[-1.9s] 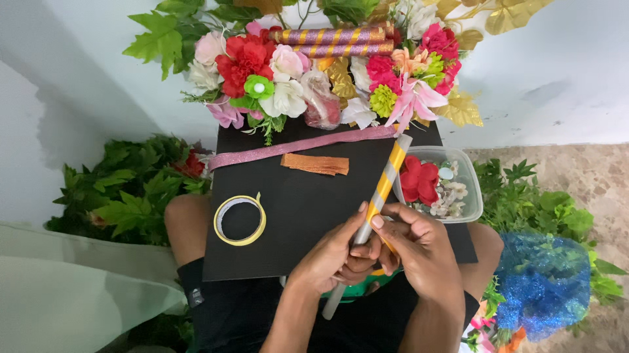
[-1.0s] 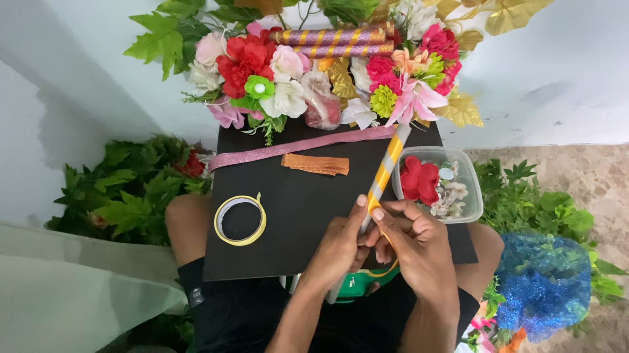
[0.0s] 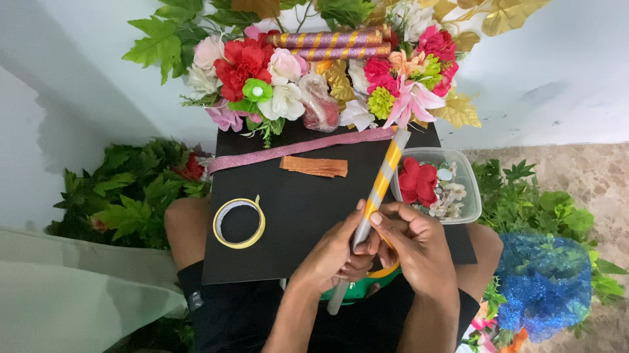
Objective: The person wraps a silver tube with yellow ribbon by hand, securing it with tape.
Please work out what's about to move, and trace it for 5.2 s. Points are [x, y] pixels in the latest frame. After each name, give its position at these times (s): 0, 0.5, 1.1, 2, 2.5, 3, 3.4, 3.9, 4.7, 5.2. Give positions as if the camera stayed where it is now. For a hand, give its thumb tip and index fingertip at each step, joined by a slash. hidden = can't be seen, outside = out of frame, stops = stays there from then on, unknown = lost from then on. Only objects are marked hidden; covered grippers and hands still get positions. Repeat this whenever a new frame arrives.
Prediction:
silver tube: [368, 221] [375, 209] [363, 211] [365, 218] [374, 209] [369, 209] [365, 209] [366, 212] [380, 201] [368, 201]
left hand: [363, 202]/[369, 251] [368, 203]/[371, 251] [356, 198]/[356, 244] [360, 203]/[362, 252] [370, 205]/[370, 248] [362, 199]/[358, 246] [358, 199]/[353, 246] [357, 203]/[364, 251] [370, 205]/[369, 246] [359, 198]/[356, 244]

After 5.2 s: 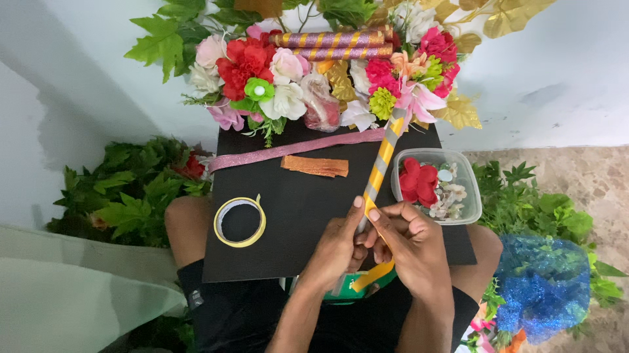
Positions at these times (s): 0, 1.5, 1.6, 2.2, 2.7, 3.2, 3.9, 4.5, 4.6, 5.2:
silver tube: [369, 201] [382, 196] [378, 196] [368, 198] [371, 204] [381, 201] [370, 191] stops
left hand: [360, 198]/[357, 243] [371, 203]/[365, 242] [369, 200]/[363, 243] [359, 198]/[351, 244] [361, 207]/[357, 253] [369, 204]/[370, 254] [358, 198]/[360, 245] [355, 197]/[359, 246] stops
right hand: [372, 213]/[369, 223] [378, 209]/[371, 210] [378, 209]/[369, 209] [372, 214]/[369, 225] [370, 224]/[357, 212] [379, 220]/[369, 218] [371, 213]/[368, 222] [369, 214]/[368, 226] [369, 214]/[369, 227] [369, 217]/[362, 210]

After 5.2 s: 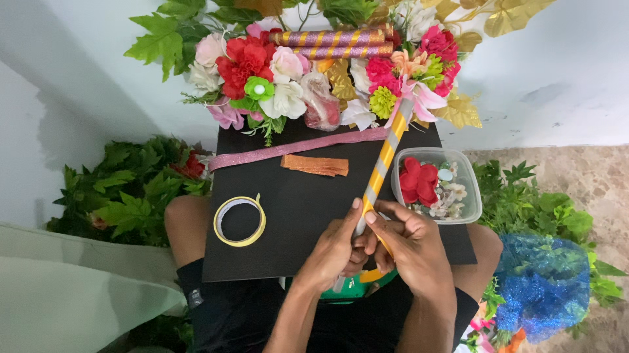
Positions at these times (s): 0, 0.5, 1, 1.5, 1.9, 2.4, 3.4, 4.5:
silver tube: [372, 193] [383, 190] [376, 182] [366, 181] [369, 183] [375, 191] [388, 183] [379, 179]
yellow ribbon: [369, 206] [379, 200] [371, 202] [363, 205] [363, 206] [367, 210] [388, 185] [371, 206]
left hand: [358, 198]/[361, 249] [369, 203]/[368, 248] [359, 197]/[359, 244] [349, 194]/[345, 241] [350, 196]/[345, 244] [356, 203]/[348, 251] [373, 203]/[374, 248] [362, 199]/[359, 249]
right hand: [369, 216]/[362, 209] [375, 212]/[369, 215] [372, 212]/[368, 219] [366, 214]/[366, 228] [367, 217]/[367, 230] [370, 222]/[363, 219] [381, 212]/[373, 209] [375, 214]/[372, 227]

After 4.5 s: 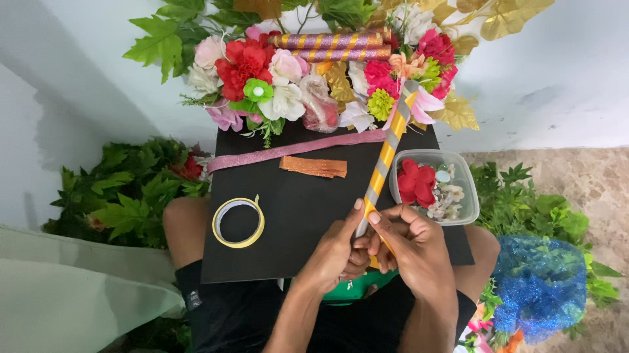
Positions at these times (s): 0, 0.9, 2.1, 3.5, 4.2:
silver tube: [377, 180] [386, 182] [379, 173] [392, 171] [382, 167]
yellow ribbon: [370, 207] [382, 190] [369, 204] [386, 185] [376, 182]
left hand: [360, 200]/[357, 249] [368, 202]/[373, 255] [359, 198]/[356, 247] [370, 203]/[365, 249] [359, 198]/[360, 245]
right hand: [373, 215]/[370, 227] [376, 216]/[367, 222] [373, 214]/[371, 226] [377, 211]/[369, 207] [373, 214]/[370, 222]

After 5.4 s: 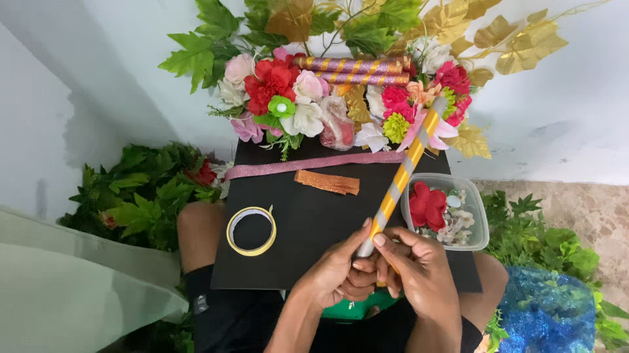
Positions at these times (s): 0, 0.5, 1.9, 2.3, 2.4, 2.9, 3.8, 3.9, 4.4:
silver tube: [396, 190] [386, 201] [397, 200] [390, 197] [389, 196] [380, 197] [379, 196] [381, 195] [371, 196]
yellow ribbon: [387, 207] [380, 214] [390, 214] [383, 212] [382, 211] [373, 216] [371, 215] [373, 214] [365, 211]
left hand: [368, 220]/[356, 265] [355, 230]/[364, 290] unknown
right hand: [377, 237]/[368, 246] [372, 243]/[363, 254] [380, 244]/[368, 244] [372, 242]/[362, 242] [373, 241]/[362, 242] [364, 247]/[358, 257] [362, 246]/[356, 257] [362, 245]/[356, 254] [363, 246]/[352, 246]

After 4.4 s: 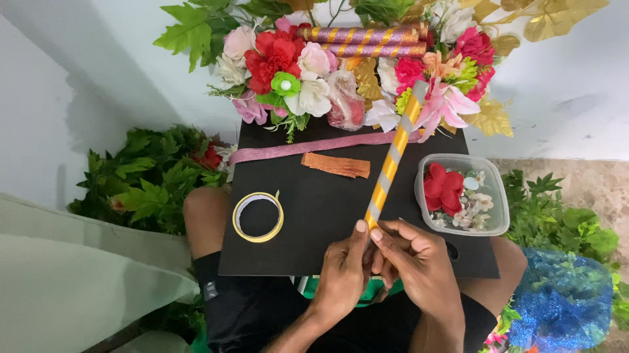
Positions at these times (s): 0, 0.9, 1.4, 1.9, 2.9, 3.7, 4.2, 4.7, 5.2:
yellow ribbon: [378, 197] [378, 198] [393, 191] [394, 193] [381, 185] [384, 189] [388, 193] [390, 181] [384, 179]
left hand: [363, 226]/[366, 273] [357, 218]/[357, 265] [361, 223]/[359, 268] [366, 224]/[372, 269] [359, 219]/[366, 269] [356, 216]/[355, 264] [363, 220]/[359, 267] [361, 224]/[369, 269] [359, 225]/[367, 273]
right hand: [376, 234]/[364, 233] [372, 234]/[367, 247] [375, 240]/[363, 246] [379, 234]/[367, 234] [372, 235]/[367, 245] [373, 237]/[372, 246] [375, 241]/[361, 244] [373, 236]/[363, 239] [372, 235]/[361, 232]

